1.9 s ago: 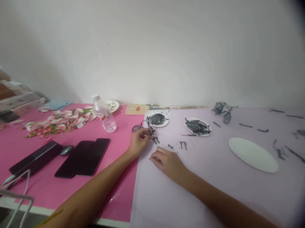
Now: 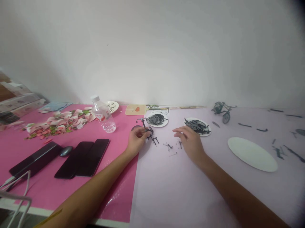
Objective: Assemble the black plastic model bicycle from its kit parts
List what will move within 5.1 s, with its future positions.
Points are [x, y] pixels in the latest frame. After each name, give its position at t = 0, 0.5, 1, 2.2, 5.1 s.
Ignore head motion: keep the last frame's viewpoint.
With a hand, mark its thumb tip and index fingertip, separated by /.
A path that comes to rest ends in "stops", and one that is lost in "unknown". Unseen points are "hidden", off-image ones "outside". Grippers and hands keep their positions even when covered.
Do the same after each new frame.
black model bicycle frame: [147, 129] [148, 129] [148, 129] [139, 125] [133, 122]
left hand: [151, 132]/[148, 129] [151, 132]/[149, 129] [150, 131]/[148, 128] [143, 127]/[141, 124] [136, 124]/[135, 121]
right hand: [180, 132]/[175, 131] [166, 144]/[167, 147] [167, 143]/[168, 146] [177, 134]/[177, 133] unknown

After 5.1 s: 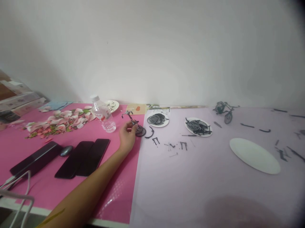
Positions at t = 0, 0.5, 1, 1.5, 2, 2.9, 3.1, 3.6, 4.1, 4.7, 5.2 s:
black model bicycle frame: [133, 122] [135, 123] [135, 123] [136, 123] [137, 124] [141, 125] [143, 127] [147, 129] stops
short gray stick-shaped piece: [218, 124] [218, 124] [218, 124] hidden hidden [158, 134] hidden hidden hidden hidden hidden
left hand: [137, 124]/[135, 121] [138, 125]/[137, 122] [138, 125]/[137, 123] [139, 126]/[138, 123] [140, 127]/[139, 124] [144, 129]/[142, 125] [147, 131]/[146, 127] [150, 135]/[150, 130] [150, 134]/[150, 131] [151, 135]/[150, 133] [148, 133]/[148, 131]

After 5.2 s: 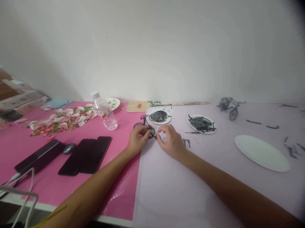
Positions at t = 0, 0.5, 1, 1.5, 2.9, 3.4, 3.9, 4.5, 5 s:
black model bicycle frame: [149, 127] [144, 124] [143, 124] [142, 124] [147, 124] [152, 126] [154, 132] [161, 134] [163, 134]
curved black mudguard: [155, 130] [155, 130] [151, 131] [156, 126] [155, 133] [157, 134] [161, 134] [166, 134] [162, 133]
left hand: [151, 131]/[150, 128] [146, 125]/[146, 124] [143, 123]/[143, 124] [143, 123]/[142, 124] [144, 130]/[148, 127] [149, 132]/[152, 129] [150, 136]/[155, 133] [156, 143]/[160, 140] [157, 143]/[161, 140]
right hand: [159, 134]/[157, 132] [152, 143]/[151, 138] [153, 140]/[151, 140] [156, 136]/[153, 134] [161, 137]/[153, 129] [162, 135]/[156, 131] [166, 134]/[159, 126] [165, 135]/[161, 132] [163, 134]/[161, 134]

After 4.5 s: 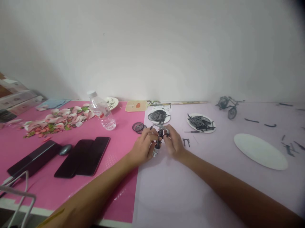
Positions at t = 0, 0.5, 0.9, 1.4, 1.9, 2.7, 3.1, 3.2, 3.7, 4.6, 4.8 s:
black model bicycle frame: [161, 134] [162, 134] [163, 133] [146, 126] [144, 126] [146, 127] [147, 128] [147, 127] [148, 127] [150, 129] [151, 129]
curved black mudguard: [166, 134] [163, 133] [160, 133] [156, 132] hidden hidden hidden hidden [158, 134] [162, 135] [163, 136]
left hand: [156, 143]/[160, 140] [156, 143]/[161, 140] [157, 142]/[161, 140] [146, 127]/[145, 127] [146, 125]/[144, 127] [149, 128]/[146, 128] [151, 129]/[147, 129] [151, 129]/[147, 129] [151, 130]/[147, 130] [152, 131]/[149, 131] [153, 131]/[149, 131]
right hand: [165, 135]/[160, 132] [163, 134]/[160, 134] [163, 133]/[158, 131] [161, 133]/[156, 130] [156, 142]/[149, 140] [156, 138]/[150, 136] [155, 135]/[152, 134] [155, 135]/[152, 134] [155, 134]/[153, 133] [157, 133]/[160, 139] [158, 132]/[160, 139]

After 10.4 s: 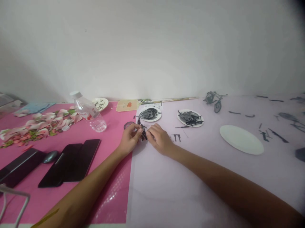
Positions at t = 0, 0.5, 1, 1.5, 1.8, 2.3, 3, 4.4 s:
thin black screwdriver: [182, 127] [182, 127] [182, 127] [182, 127] [182, 127] [182, 127] [182, 127] [175, 123]
left hand: [144, 129]/[142, 130] [144, 130]/[142, 131] [145, 130]/[142, 131] [143, 129]/[142, 130] [140, 127]/[142, 129] [137, 127]/[141, 127] [143, 128]/[143, 128] [143, 129]/[146, 128]
right hand: [148, 132]/[150, 139] [149, 130]/[153, 138] [146, 135]/[151, 141] [148, 132]/[146, 130] [148, 133]/[143, 130] [149, 133]/[143, 130] [157, 125]/[150, 131] [179, 123]/[177, 126]

